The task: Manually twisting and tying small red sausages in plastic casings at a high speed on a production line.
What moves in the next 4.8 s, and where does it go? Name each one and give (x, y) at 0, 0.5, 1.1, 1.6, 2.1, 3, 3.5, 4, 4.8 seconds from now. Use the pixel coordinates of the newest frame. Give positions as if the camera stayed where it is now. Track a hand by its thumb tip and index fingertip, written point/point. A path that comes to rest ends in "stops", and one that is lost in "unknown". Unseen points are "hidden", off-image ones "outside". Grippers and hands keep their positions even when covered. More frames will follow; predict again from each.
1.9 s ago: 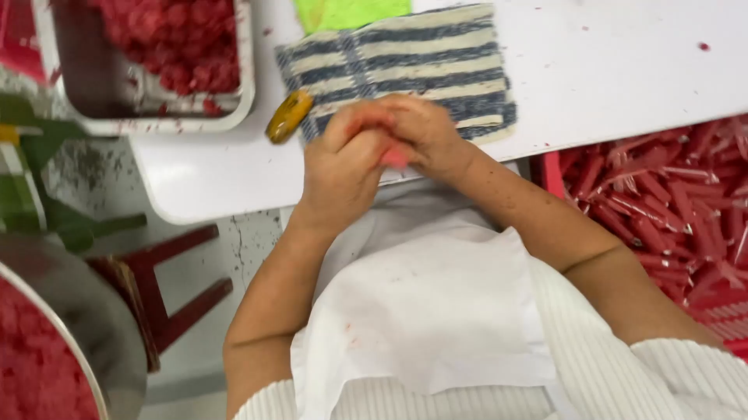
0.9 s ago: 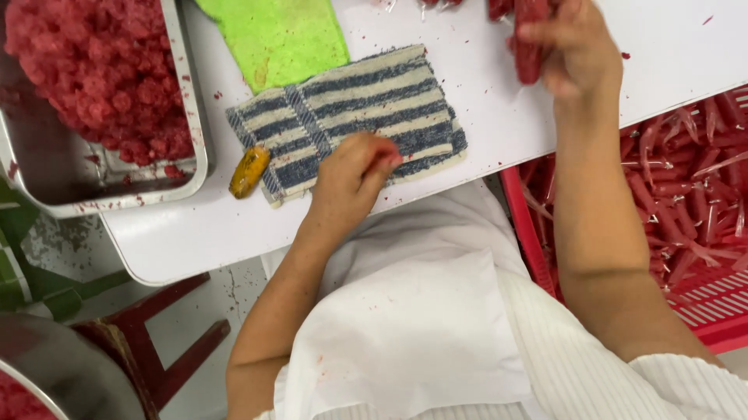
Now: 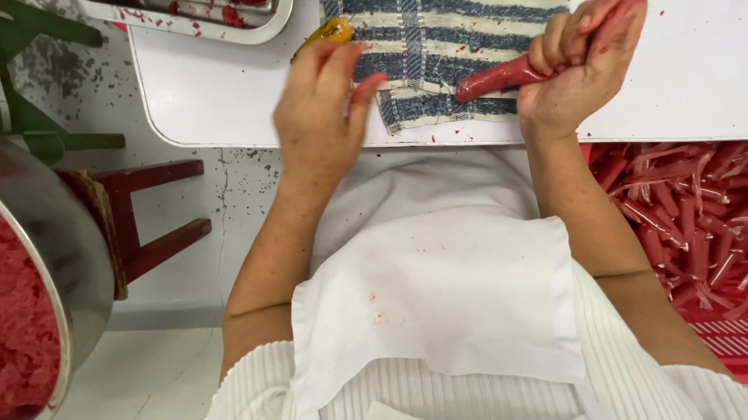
yellow-handled pricking tool: (327, 35) (366, 58) (446, 93) outside stops
red sausage in plastic casing: (514, 73) (508, 79) (507, 80) (525, 60) (470, 72) (436, 127) (366, 129) (267, 202) (416, 31)
left hand: (382, 73)/(359, 46) (355, 64)/(347, 48) (430, 82)/(429, 83) (508, 74)/outside (475, 84)/(470, 69) (444, 132)/(427, 137) (368, 137)/(359, 148) (271, 206)/(293, 196) outside
right hand: (640, 8)/(588, 32) (601, 14)/(570, 39) (576, 32)/(567, 40) outside/(589, 2) unknown

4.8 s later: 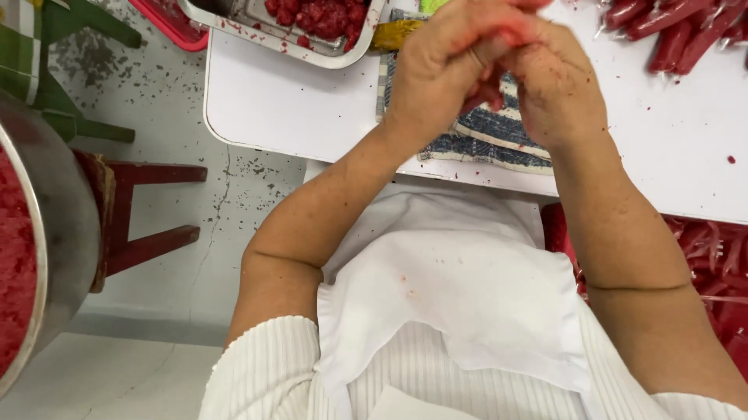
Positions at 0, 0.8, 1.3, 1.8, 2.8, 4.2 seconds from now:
red sausage in plastic casing: (491, 72) (497, 129) (498, 202) (495, 70) (522, 118) hidden
left hand: (507, 32)/(530, 27) (399, 74)/(408, 79) (448, 172)/(453, 184) (509, 109)/(508, 126) (522, 147)/(498, 124) (543, 175)/(549, 174)
right hand: (494, 65)/(492, 72) (479, 111)/(493, 124) (501, 204)/(488, 201) (523, 86)/(518, 86) (516, 142)/(505, 124) (720, 18)/outside

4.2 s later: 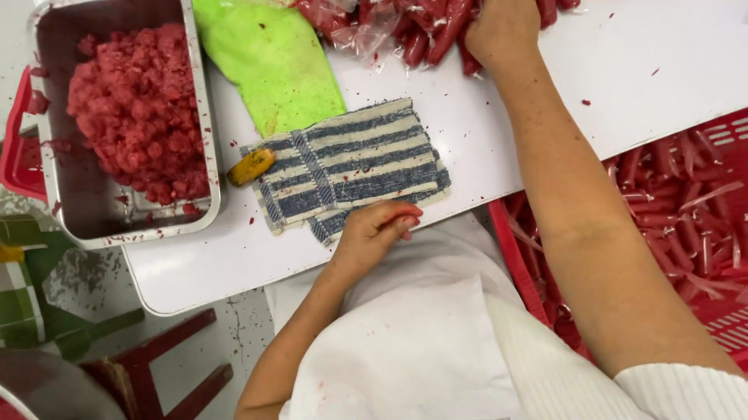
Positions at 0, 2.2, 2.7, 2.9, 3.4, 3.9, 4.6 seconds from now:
red sausage in plastic casing: (471, 49) (328, 219) (319, 198) (327, 206) (335, 211) (329, 216) (312, 184)
right hand: (487, 19)/(483, 1) (345, 213)/(337, 217) (327, 179)/(331, 185) (339, 182)/(330, 177) (343, 195)/(346, 208) (349, 251)/(337, 256) (324, 178)/(324, 187)

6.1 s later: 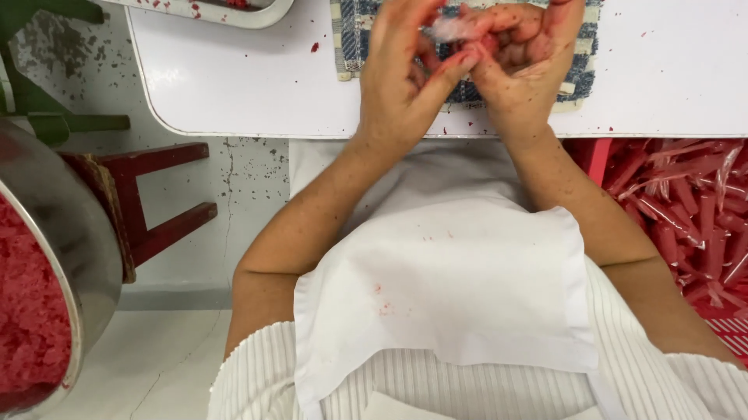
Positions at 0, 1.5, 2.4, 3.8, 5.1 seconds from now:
red sausage in plastic casing: hidden outside outside (413, 48) (197, 184)
left hand: (469, 59)/(465, 26) (555, 94)/(558, 85) (504, 83)/(511, 73) (437, 58)/(398, 76) (240, 202)/(233, 186)
right hand: (472, 42)/outside outside outside outside/(477, 31) outside

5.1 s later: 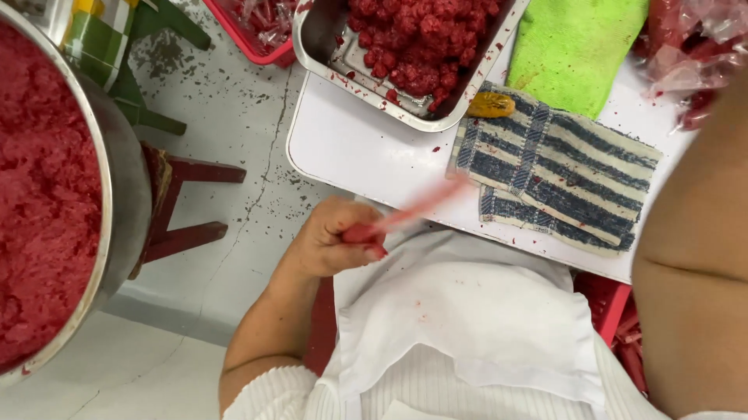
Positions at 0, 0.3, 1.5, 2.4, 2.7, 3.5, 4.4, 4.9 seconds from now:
red sausage in plastic casing: (360, 233) (449, 149) (556, 189) (598, 132) (589, 152) (562, 166) (552, 169) (563, 169)
left hand: (391, 258)/(386, 244) (471, 151)/(454, 169) (516, 171)/(523, 174) (600, 178)/(594, 196) (578, 176)/(568, 192) (557, 190)/(541, 169) (566, 169)/(544, 161) (571, 181)/(592, 157)
right hand: (605, 86)/(606, 67) (511, 89)/(480, 33) (536, 182)/(541, 186) (621, 155)/(614, 157) (610, 173)/(586, 181) (557, 185)/(550, 174) (541, 165)/(551, 146) (560, 167)/(543, 147)

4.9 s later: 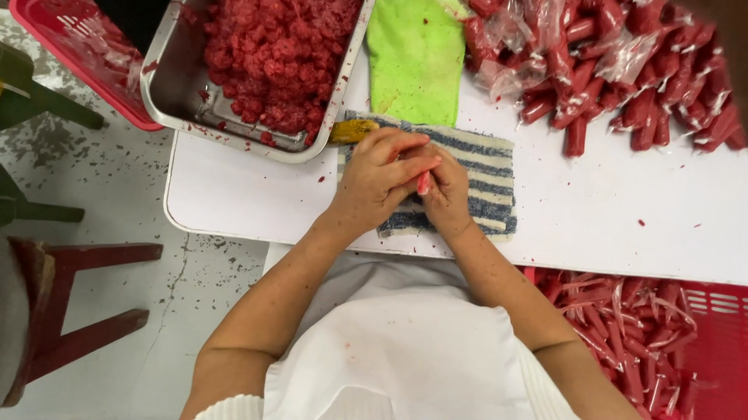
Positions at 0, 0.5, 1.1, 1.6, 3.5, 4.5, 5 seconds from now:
red sausage in plastic casing: (421, 173) (433, 183) hidden hidden hidden hidden hidden
left hand: (426, 181)/(437, 157) (435, 165)/(430, 170) (450, 159)/(463, 126) (447, 172)/(443, 166) unknown
right hand: (418, 172)/(405, 158) (419, 179)/(414, 185) (571, 340)/(597, 341) (443, 184)/(445, 170) unknown

